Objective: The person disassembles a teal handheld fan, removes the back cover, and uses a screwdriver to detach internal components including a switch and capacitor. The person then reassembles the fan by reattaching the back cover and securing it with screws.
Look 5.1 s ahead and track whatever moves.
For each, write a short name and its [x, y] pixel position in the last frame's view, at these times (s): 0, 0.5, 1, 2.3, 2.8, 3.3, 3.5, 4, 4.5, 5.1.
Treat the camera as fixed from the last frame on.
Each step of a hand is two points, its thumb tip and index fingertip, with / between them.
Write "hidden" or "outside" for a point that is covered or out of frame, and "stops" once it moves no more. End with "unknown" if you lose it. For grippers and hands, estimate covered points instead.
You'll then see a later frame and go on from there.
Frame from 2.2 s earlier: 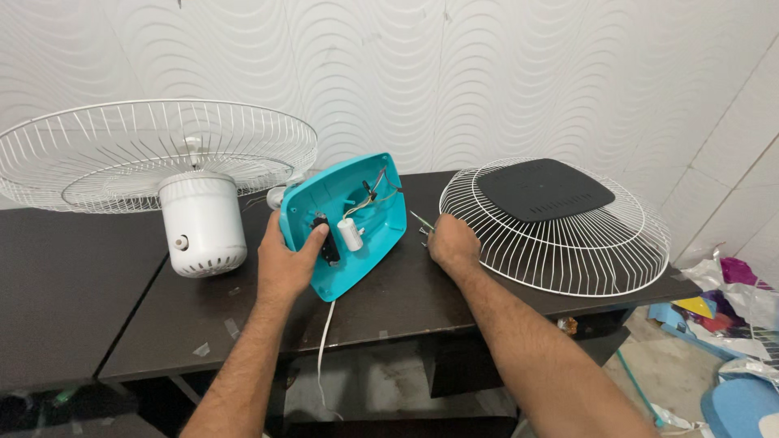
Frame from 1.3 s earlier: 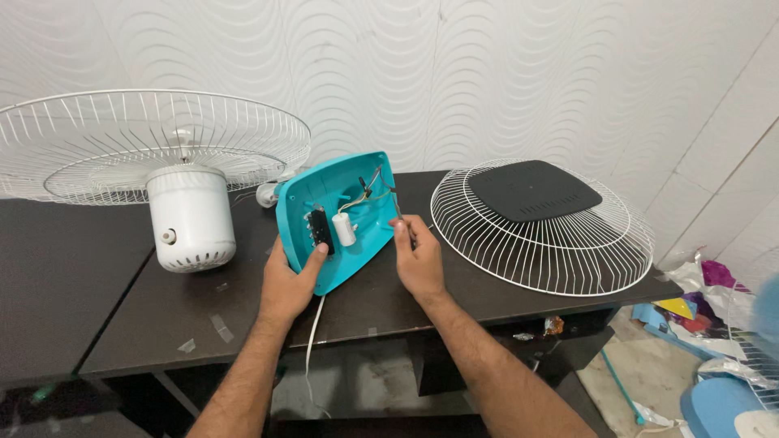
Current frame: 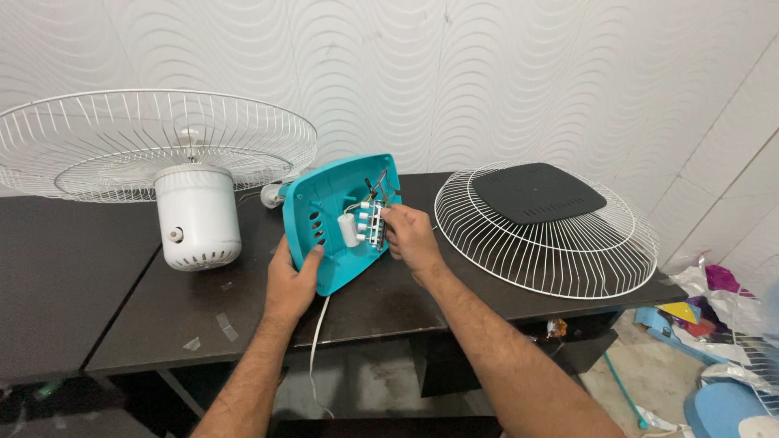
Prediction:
small screwdriver: [386, 201] [401, 227] [440, 200] [391, 240] [385, 237] [379, 243] [377, 243] [373, 239] stops
black switch block with white buttons: [372, 226] [383, 238] hidden [445, 246] stops
left hand: [319, 247]/[311, 229] [323, 248]/[274, 211] [325, 244]/[297, 219] [311, 245]/[297, 231] stops
right hand: [385, 210]/[387, 229] [392, 230]/[395, 239] [442, 208]/[459, 223] [387, 241]/[385, 242] [387, 239]/[384, 242] [382, 242]/[381, 248] [383, 243]/[382, 249] [383, 242]/[385, 253] [382, 240]/[384, 253] [377, 240]/[394, 263]

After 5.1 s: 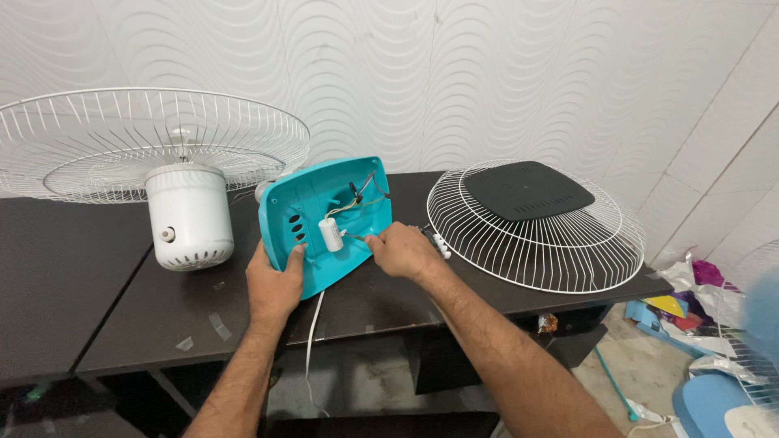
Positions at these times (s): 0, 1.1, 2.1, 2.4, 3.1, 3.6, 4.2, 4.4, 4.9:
right hand: [367, 239]/[384, 261] [361, 245]/[379, 258] [361, 245]/[375, 247] [359, 244]/[381, 252] [356, 244]/[377, 246] [359, 246]/[376, 245] [359, 241]/[379, 247] [361, 243]/[376, 240] [365, 242]/[375, 240]

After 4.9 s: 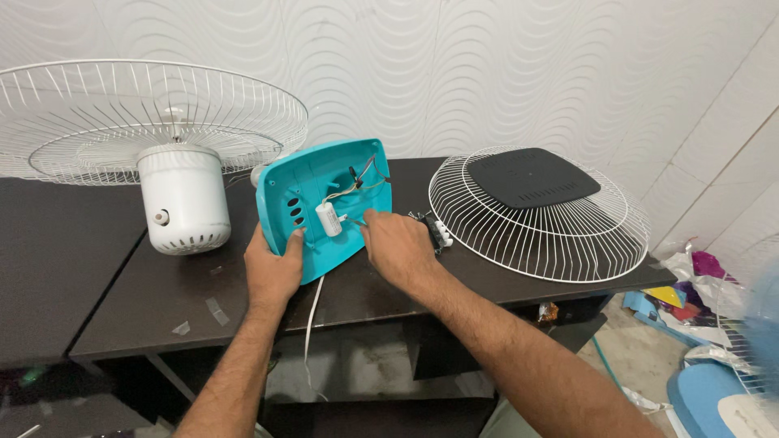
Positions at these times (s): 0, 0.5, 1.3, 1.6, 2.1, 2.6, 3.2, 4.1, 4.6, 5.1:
small screwdriver: [357, 221] [355, 221] [357, 221] [372, 216] [355, 212] [352, 212] [351, 214] [351, 221] [350, 229] [352, 228]
white cylindrical capacitor: [329, 219] [329, 219] [329, 219] [329, 219] [329, 219] [329, 219] [329, 219] [333, 223] [339, 232] [338, 232]
right hand: [364, 229]/[373, 227] [357, 224]/[374, 230] [356, 230]/[373, 227] [357, 220]/[368, 224] [347, 218]/[358, 220] [348, 222]/[359, 217] [347, 222]/[359, 218] [350, 227]/[361, 222] [354, 241]/[366, 235] [353, 237]/[366, 235]

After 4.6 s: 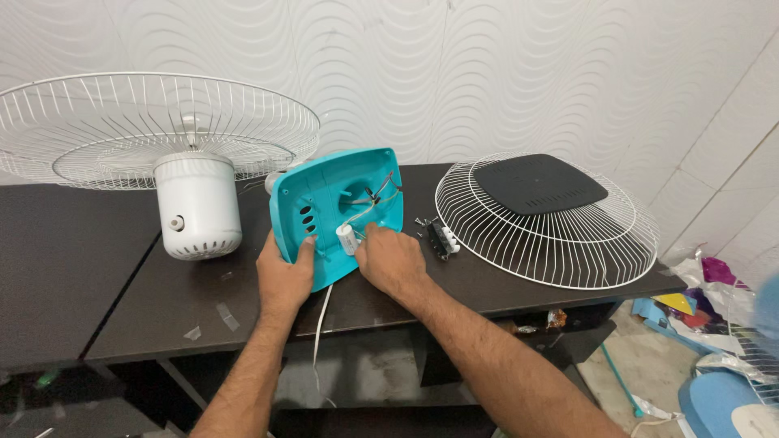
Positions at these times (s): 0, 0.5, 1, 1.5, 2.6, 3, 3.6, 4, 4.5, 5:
small screwdriver: [359, 235] [361, 234] [372, 233] [378, 234] [429, 201] [439, 188] [366, 244] [362, 244] [421, 222] [393, 230]
white cylindrical capacitor: [348, 238] [347, 239] [355, 244] [356, 244] [356, 244] [356, 244] [357, 243] [357, 242] [407, 221] [378, 235]
right hand: [363, 247]/[375, 242] [362, 244]/[375, 241] [370, 243]/[381, 238] [373, 238]/[378, 230] [428, 214]/[438, 211] [431, 188]/[433, 192] [350, 255]/[366, 237] [348, 249]/[358, 229] [411, 211]/[405, 211] [376, 222]/[383, 224]

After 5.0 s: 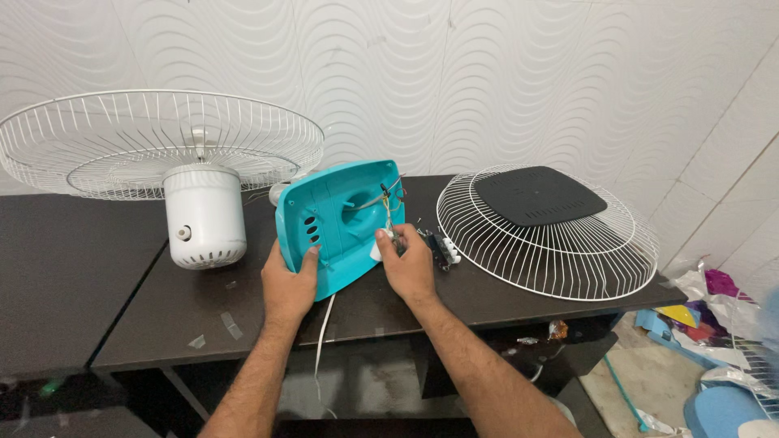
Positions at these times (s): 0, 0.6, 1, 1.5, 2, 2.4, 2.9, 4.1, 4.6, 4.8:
teal fan base with neck: [341, 227] [339, 225] [339, 226] [337, 226] [339, 224] [341, 222] [342, 205] [370, 196] [374, 189] [373, 187]
small screwdriver: [396, 240] [441, 223] [410, 228] [386, 236] [405, 237] [394, 249] [390, 247] [401, 241] stops
white cylindrical capacitor: [381, 245] [423, 238] [401, 246] [371, 242] [406, 195] stops
left hand: [313, 249]/[300, 233] [312, 249]/[300, 236] [312, 248]/[300, 234] [312, 248]/[300, 239] [315, 245]/[302, 242] [314, 245]/[303, 247] [323, 226]/[310, 228] [376, 250]/[362, 218] [387, 247]/[374, 216] [384, 252]/[370, 216]
right hand: [379, 232]/[386, 233] [431, 222]/[415, 234] [392, 225]/[395, 244] [367, 241]/[389, 235] [390, 236]/[401, 243] [382, 250]/[386, 256] [378, 249]/[382, 257] [393, 239]/[396, 243] [394, 237]/[404, 235] [387, 240]/[400, 226]

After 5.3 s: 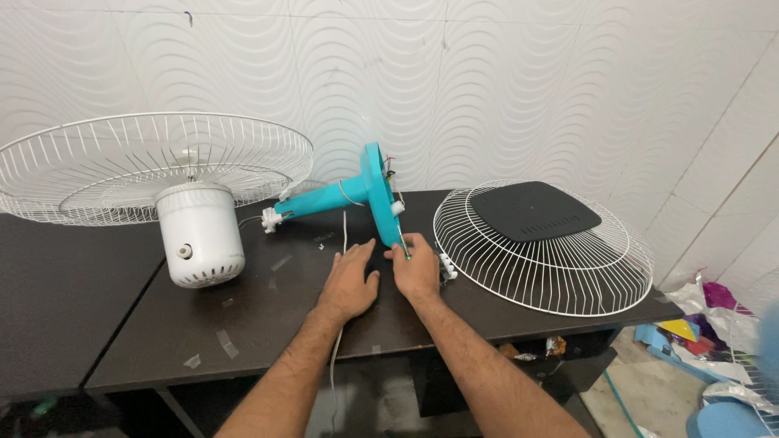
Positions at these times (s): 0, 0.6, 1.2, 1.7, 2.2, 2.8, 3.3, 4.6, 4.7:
teal fan base with neck: [368, 196] [359, 193] [374, 204] [374, 206] [376, 209] [374, 206] [376, 206] [377, 214] [379, 213]
small screwdriver: [404, 246] [407, 236] [418, 240] [430, 242] [395, 265] [341, 269] [323, 262] [308, 266] [310, 265]
left hand: [376, 274]/[370, 238] [284, 247]/[276, 234] [291, 253]/[272, 231] [292, 260]/[268, 233] [297, 288]/[276, 253] [290, 244]/[269, 228] [281, 244]/[283, 240] [287, 251]/[279, 258] [287, 253]/[280, 260]
right hand: [395, 243]/[402, 240] [385, 243]/[414, 226] [392, 245]/[413, 259] [408, 246]/[440, 235] [381, 255]/[386, 254] [337, 273]/[337, 270] [326, 272]/[320, 239] [328, 285]/[313, 251] [327, 284]/[313, 250]

